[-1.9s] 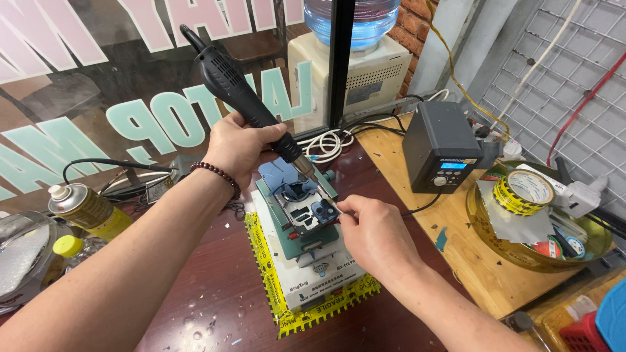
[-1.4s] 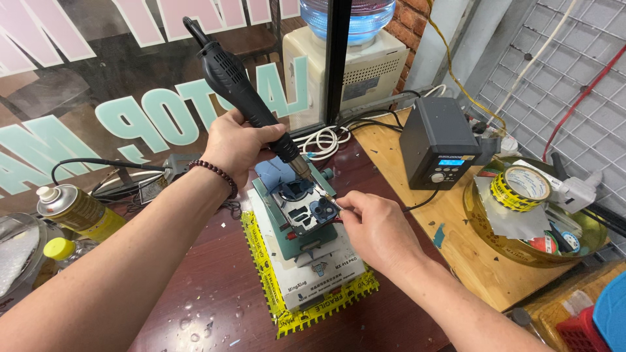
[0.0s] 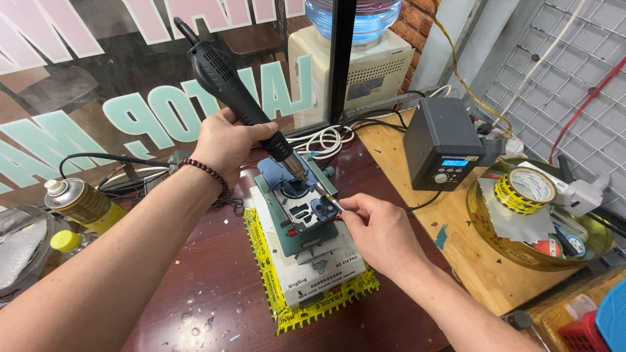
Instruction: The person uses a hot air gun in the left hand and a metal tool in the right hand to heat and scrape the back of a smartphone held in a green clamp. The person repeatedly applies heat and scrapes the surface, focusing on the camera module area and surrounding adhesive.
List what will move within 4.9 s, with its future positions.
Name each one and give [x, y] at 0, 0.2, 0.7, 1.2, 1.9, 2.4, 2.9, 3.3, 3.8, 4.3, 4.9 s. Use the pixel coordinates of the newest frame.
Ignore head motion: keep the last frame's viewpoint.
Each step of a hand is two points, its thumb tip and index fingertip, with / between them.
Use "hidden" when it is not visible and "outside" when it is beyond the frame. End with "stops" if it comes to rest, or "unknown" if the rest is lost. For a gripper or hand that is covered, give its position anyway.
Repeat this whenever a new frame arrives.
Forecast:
black hot air gun: [243, 105] [240, 105] [239, 106] [242, 104] [233, 101] [238, 105] [240, 102] [245, 103] [245, 102] [221, 98] [230, 98]
left hand: [273, 125]/[265, 119] [271, 127]/[261, 123] [271, 130]/[262, 125] [273, 128]/[264, 122] [266, 121]/[257, 120] [270, 123]/[263, 121] [273, 123]/[265, 121] [279, 124]/[270, 120] [277, 126]/[267, 123] [259, 116]/[250, 112] [265, 118]/[256, 118]
right hand: [345, 214]/[342, 205] [345, 215]/[341, 206] [342, 211]/[337, 206] [344, 209]/[341, 201] [352, 213]/[348, 207] [347, 209]/[345, 206] [340, 211]/[339, 203] [337, 203]/[335, 198] [341, 201]/[336, 200] stops

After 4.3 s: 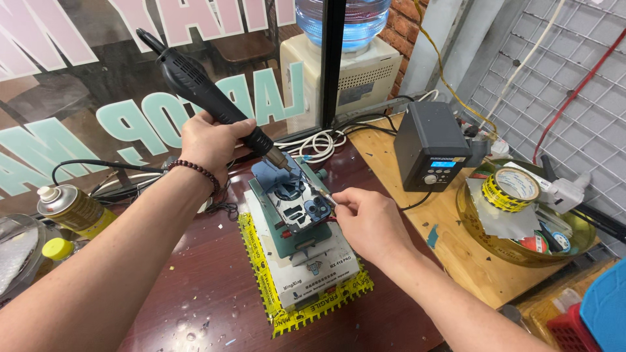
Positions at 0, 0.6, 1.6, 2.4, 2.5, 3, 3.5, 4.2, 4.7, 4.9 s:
black hot air gun: [215, 104] [224, 104] [230, 106] [219, 111] [218, 108] [223, 109] [217, 107] [229, 107] [225, 108] [230, 110]
thin metal scraper tool: [329, 198] [325, 199] [333, 182] [326, 192] [325, 196] [325, 190] [331, 181] [316, 191] [326, 188] [332, 184]
left hand: [253, 121]/[243, 117] [258, 122]/[249, 123] [265, 119]/[256, 119] [254, 126]/[246, 126] [255, 126]/[248, 125] [256, 126]/[248, 124] [251, 123]/[242, 122] [260, 123]/[250, 121] [256, 126]/[246, 125] [262, 127]/[252, 126]
right hand: [341, 208]/[338, 201] [338, 204]/[333, 202] [338, 188]/[335, 183] [333, 196]/[330, 199] [334, 196]/[331, 200] [335, 190]/[331, 190] [338, 188]/[334, 180] [325, 197]/[322, 193] [341, 194]/[334, 189] [346, 188]/[341, 186]

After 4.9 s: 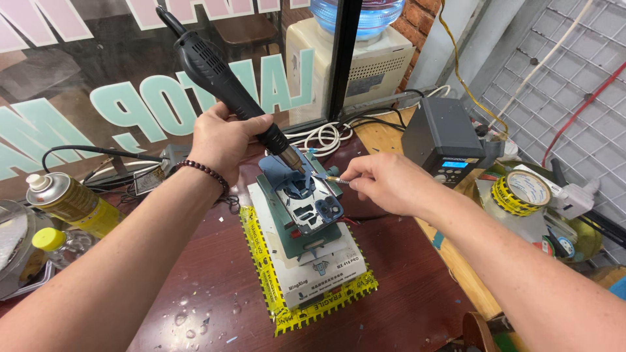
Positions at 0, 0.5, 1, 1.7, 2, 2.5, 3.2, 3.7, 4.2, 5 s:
black hot air gun: [235, 98] [220, 104] [207, 109] [217, 101] [218, 101] [212, 97] [215, 97] [225, 86] [216, 93] [210, 100]
thin metal scraper tool: [338, 180] [328, 178] [319, 178] [318, 187] [320, 181] stops
left hand: [268, 117]/[257, 115] [255, 115]/[243, 111] [247, 124]/[234, 121] [257, 122]/[242, 112] [258, 122]/[244, 116] [254, 121]/[241, 114] [253, 123]/[241, 119] [262, 116]/[249, 106] [254, 121]/[242, 112] [251, 124]/[241, 114]
right hand: [353, 185]/[348, 182] [344, 181]/[337, 179] [334, 184]/[327, 181] [328, 193]/[324, 194] [328, 184]/[323, 187] [332, 182]/[328, 180] [328, 183]/[323, 181] [325, 179]/[320, 177] [326, 185]/[322, 184] [330, 189]/[326, 189]

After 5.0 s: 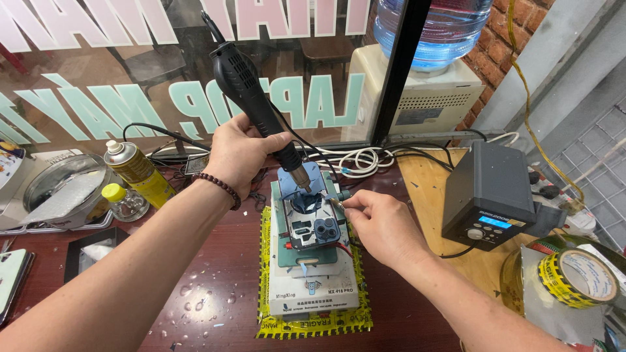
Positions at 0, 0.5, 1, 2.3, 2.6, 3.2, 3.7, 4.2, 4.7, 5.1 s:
black hot air gun: [256, 108] [244, 106] [240, 103] [264, 100] [264, 99] [257, 100] [259, 100] [272, 100] stops
thin metal scraper tool: [337, 202] [327, 202] [337, 193] [345, 226] [395, 199] [383, 226] [352, 207] [341, 211] stops
left hand: [287, 135]/[281, 125] [273, 134]/[267, 124] [270, 134]/[263, 124] [289, 130]/[284, 121] [291, 129]/[284, 123] [285, 130]/[281, 123] [288, 127]/[281, 119] [301, 126]/[292, 120] [298, 125]/[289, 123] [303, 127]/[295, 121]
right hand: [350, 213]/[347, 212] [334, 208]/[333, 202] [344, 199]/[342, 194] [352, 231]/[349, 235] [397, 207]/[395, 199] [384, 221]/[375, 216] [361, 221]/[357, 213] [347, 221]/[346, 217] stops

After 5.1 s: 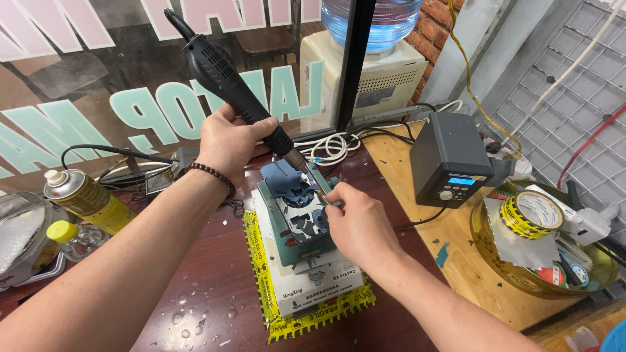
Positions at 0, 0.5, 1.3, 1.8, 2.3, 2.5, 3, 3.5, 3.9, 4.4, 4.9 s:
black hot air gun: [240, 98] [234, 99] [236, 95] [241, 97] [229, 100] [222, 102] [221, 104] [217, 102] [228, 98] [234, 97] [234, 95]
thin metal scraper tool: [324, 198] [319, 193] [319, 190] [322, 183] [343, 169] [327, 183] [324, 182] [326, 190] [327, 185] [325, 184] [331, 183]
left hand: [274, 122]/[262, 118] [269, 122]/[258, 118] [273, 121]/[260, 117] [276, 121]/[264, 117] [263, 125]/[253, 119] [256, 125]/[246, 119] [256, 126]/[245, 123] [252, 126]/[243, 122] [262, 121]/[252, 112] [268, 121]/[257, 110] [268, 120]/[258, 112]
right hand: [329, 208]/[329, 203] [325, 201]/[326, 196] [326, 198]/[325, 195] [331, 192]/[331, 188] [350, 178]/[351, 173] [337, 193]/[334, 188] [332, 190]/[328, 185] [338, 202]/[334, 198] [336, 190]/[336, 185] [334, 186]/[331, 180] [338, 190]/[337, 184]

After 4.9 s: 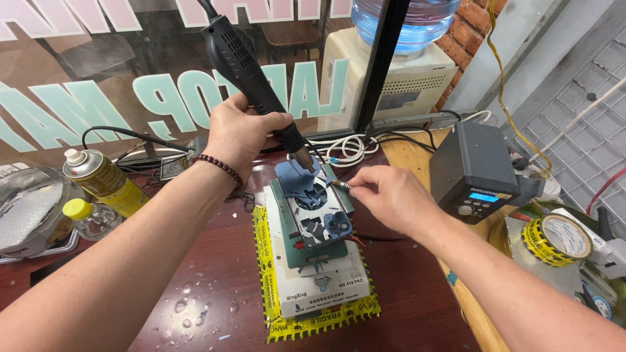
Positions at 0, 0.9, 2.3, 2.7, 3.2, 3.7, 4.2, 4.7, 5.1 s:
black hot air gun: [255, 88] [238, 93] [244, 91] [240, 94] [241, 93] [236, 90] [245, 89] [241, 91] [248, 89]
thin metal scraper tool: [345, 186] [333, 187] [329, 186] [326, 189] [330, 190] [331, 186] stops
left hand: [288, 117]/[278, 107] [273, 119]/[263, 106] [276, 120]/[269, 107] [272, 124]/[265, 111] [272, 122]/[264, 111] [271, 119]/[261, 108] [278, 118]/[268, 108] stops
right hand: [352, 194]/[352, 188] [341, 194]/[342, 190] [338, 194]/[340, 189] [334, 190]/[336, 186] [335, 194]/[337, 188] [339, 190]/[337, 190] stops

